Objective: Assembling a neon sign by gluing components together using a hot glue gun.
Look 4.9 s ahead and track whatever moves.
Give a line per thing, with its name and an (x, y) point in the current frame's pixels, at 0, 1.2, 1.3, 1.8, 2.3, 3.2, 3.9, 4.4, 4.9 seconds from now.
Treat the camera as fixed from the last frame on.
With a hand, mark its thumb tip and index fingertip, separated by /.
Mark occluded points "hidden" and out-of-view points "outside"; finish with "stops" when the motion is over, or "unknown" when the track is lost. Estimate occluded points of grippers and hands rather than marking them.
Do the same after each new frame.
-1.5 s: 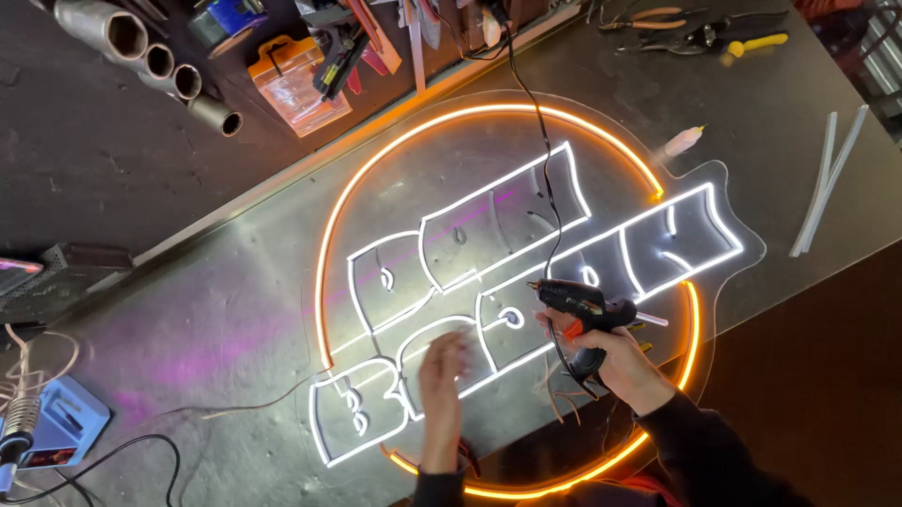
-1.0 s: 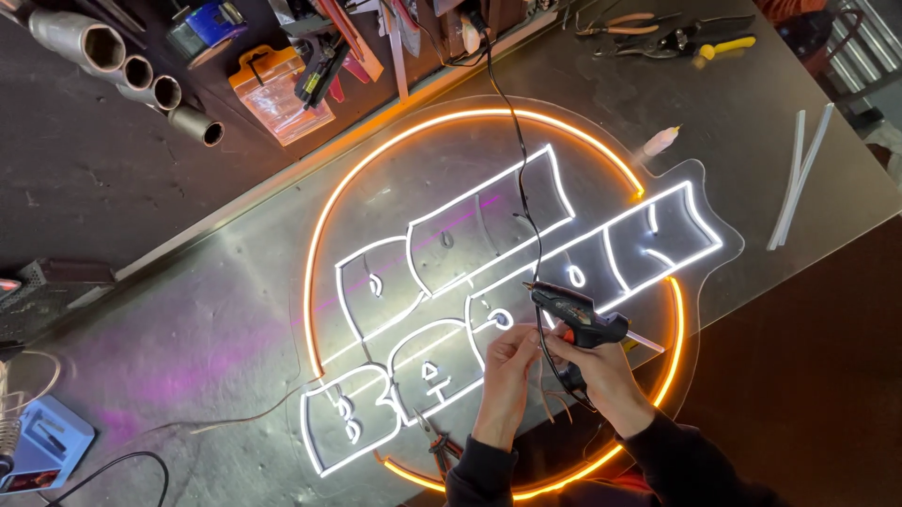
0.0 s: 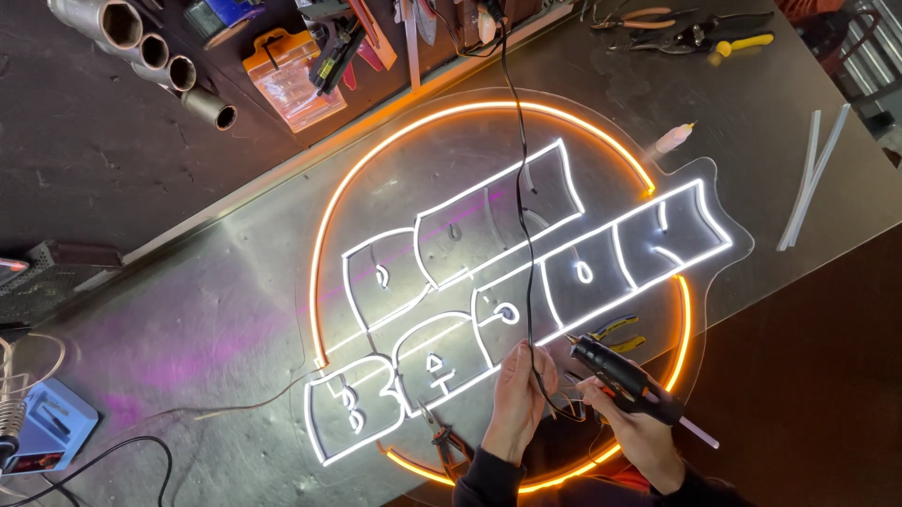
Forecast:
black hot glue gun: (624, 380) (503, 354) (503, 352) stops
black power cord: (530, 246) (419, 227) (418, 225) (427, 224) (434, 223) (438, 225) (439, 224) (445, 223) (451, 225)
left hand: (520, 342)/(536, 370) (434, 352)/(439, 325) (436, 352)/(442, 325) (433, 340)/(442, 324) stops
right hand: (593, 389)/(595, 374) (503, 370)/(506, 345) (501, 367)/(504, 346) (496, 362)/(500, 347) (491, 361)/(496, 347) (500, 363)/(503, 351) stops

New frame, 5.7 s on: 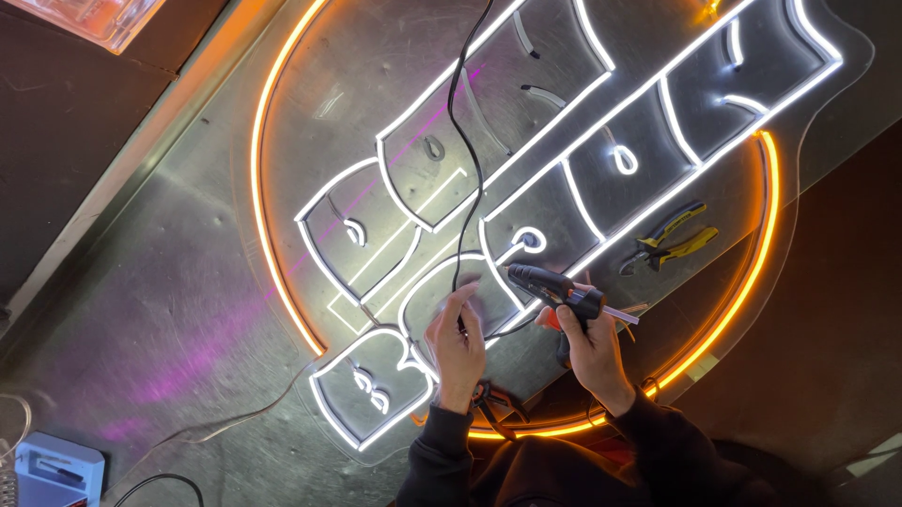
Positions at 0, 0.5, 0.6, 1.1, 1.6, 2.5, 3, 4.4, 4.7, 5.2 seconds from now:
black hot glue gun: (558, 292) (554, 290) (554, 290) (556, 289) (557, 289) (552, 233) (540, 222) stops
black power cord: (476, 200) (476, 200) (475, 200) (476, 201) (475, 201) (508, 178) (522, 167) (533, 172) (529, 171) (523, 170)
left hand: (466, 304)/(474, 284) (465, 304)/(474, 284) (465, 304)/(474, 284) (466, 303)/(473, 284) (466, 303)/(474, 285) (479, 306)/(477, 280) (493, 310)/(471, 273) stops
right hand: (561, 308)/(555, 293) (554, 307)/(549, 291) (555, 306)/(550, 291) (561, 305)/(551, 293) (563, 306)/(553, 293) (564, 232)/(582, 249) (549, 213)/(572, 232) (546, 224)/(568, 235) (540, 223)/(564, 235) (539, 228)/(558, 239)

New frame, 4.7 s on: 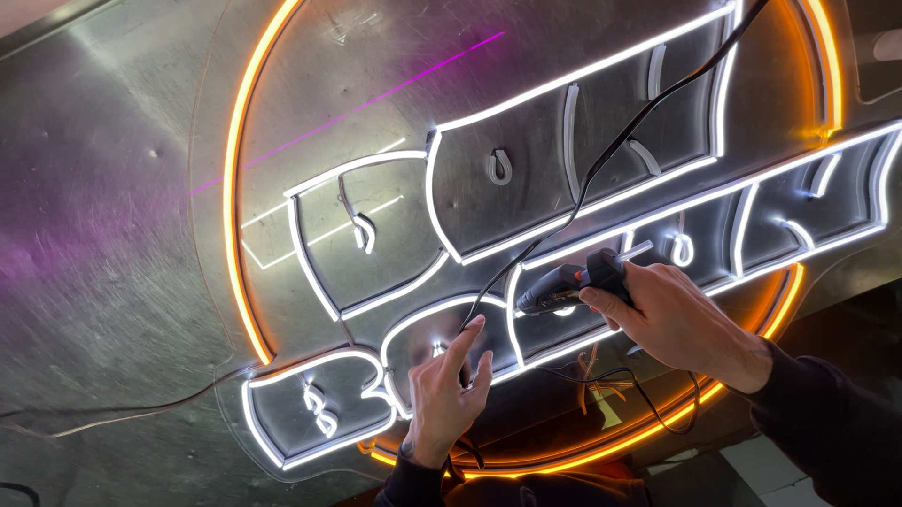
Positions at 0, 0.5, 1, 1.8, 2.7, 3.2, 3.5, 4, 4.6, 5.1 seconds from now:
black hot glue gun: (572, 284) (578, 297) (584, 309) (586, 305) (614, 317) (611, 430) (604, 383) (528, 366) (529, 363) (533, 370)
black power cord: (574, 217) (569, 214) (564, 216) (562, 216) (561, 211) (559, 217) (542, 220) (531, 225) stops
left hand: (488, 357)/(479, 316) (488, 356)/(479, 316) (488, 359)/(478, 318) (488, 360)/(478, 318) (485, 356)/(475, 321) (474, 349)/(472, 333) (464, 346)/(467, 331) stops
right hand: (585, 294)/(598, 308) (590, 307)/(597, 316) (600, 329)/(605, 340) (604, 315)/(617, 337) (634, 333)/(619, 352) (651, 432)/(582, 427) (592, 407)/(602, 370) (516, 391)/(540, 356) (519, 382)/(544, 350) (518, 384)/(546, 352)

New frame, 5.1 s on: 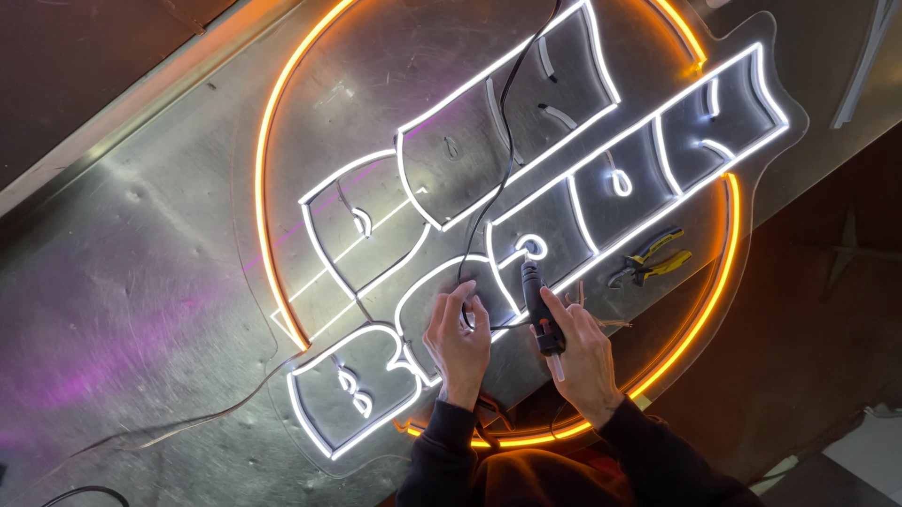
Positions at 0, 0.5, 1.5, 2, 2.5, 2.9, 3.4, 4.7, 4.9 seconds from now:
black hot glue gun: (543, 311) (544, 314) (539, 309) (541, 315) (545, 309) (547, 309) (546, 306) (592, 277) (605, 260)
right hand: (535, 331)/(547, 288) (537, 334)/(550, 291) (535, 330)/(538, 291) (536, 335)/(548, 296) (538, 331)/(552, 288) (539, 329)/(554, 288) (537, 327)/(553, 285) (610, 287)/(591, 269) (630, 260)/(602, 263)

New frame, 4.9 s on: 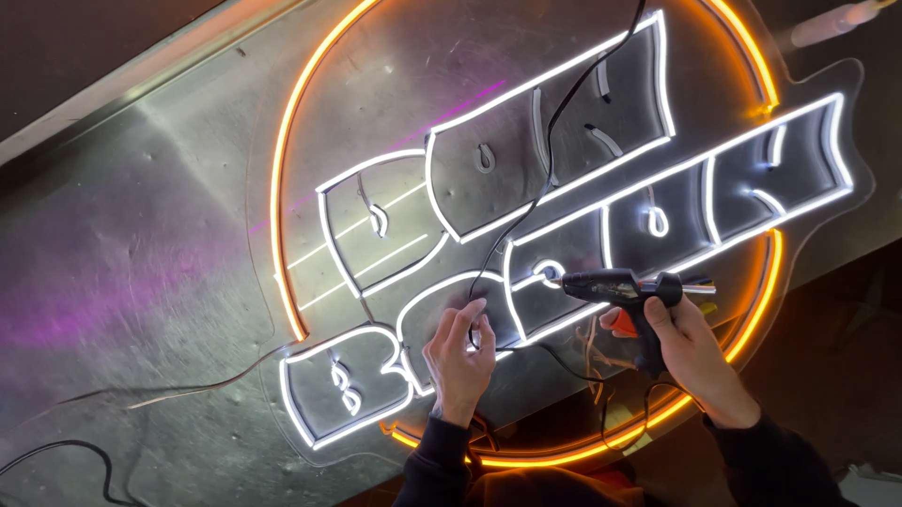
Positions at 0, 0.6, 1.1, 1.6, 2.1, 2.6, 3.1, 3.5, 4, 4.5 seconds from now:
black hot glue gun: (623, 292) (613, 266) (612, 274) (611, 282) (608, 285) (615, 292) (608, 293) stops
black power cord: (540, 197) (500, 207) (502, 212) (521, 216) stops
left hand: (481, 318)/(479, 302) (488, 331)/(484, 300) (489, 332)/(482, 300) (488, 337)/(484, 304) stops
right hand: (650, 298)/(619, 293) (632, 278)/(626, 274) (622, 287)/(622, 281) (620, 297)/(624, 294) (622, 300)/(629, 295) (627, 308)/(626, 304) (615, 312)/(616, 296) stops

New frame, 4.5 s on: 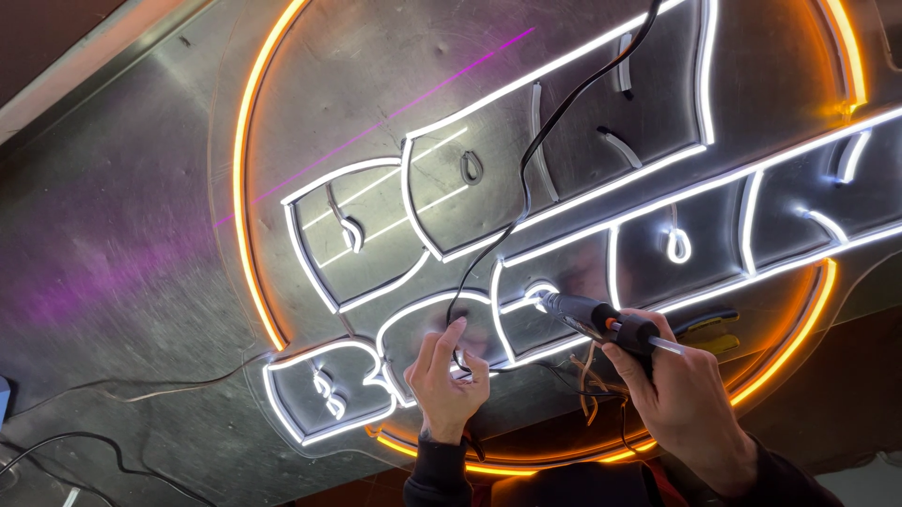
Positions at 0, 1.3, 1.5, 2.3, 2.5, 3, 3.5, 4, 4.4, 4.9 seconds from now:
black hot glue gun: (605, 324) (604, 328) (603, 331) (603, 329) (603, 329) (601, 328) (603, 328) (605, 330) (601, 327) (597, 343)
right hand: (607, 346)/(614, 328) (608, 357)/(619, 323) (607, 358)/(615, 324) (606, 355)/(616, 323) (607, 355)/(617, 324) (608, 354)/(618, 322) (609, 351)/(618, 322) (611, 356)/(620, 326) (608, 352)/(617, 322) (606, 366)/(611, 338)

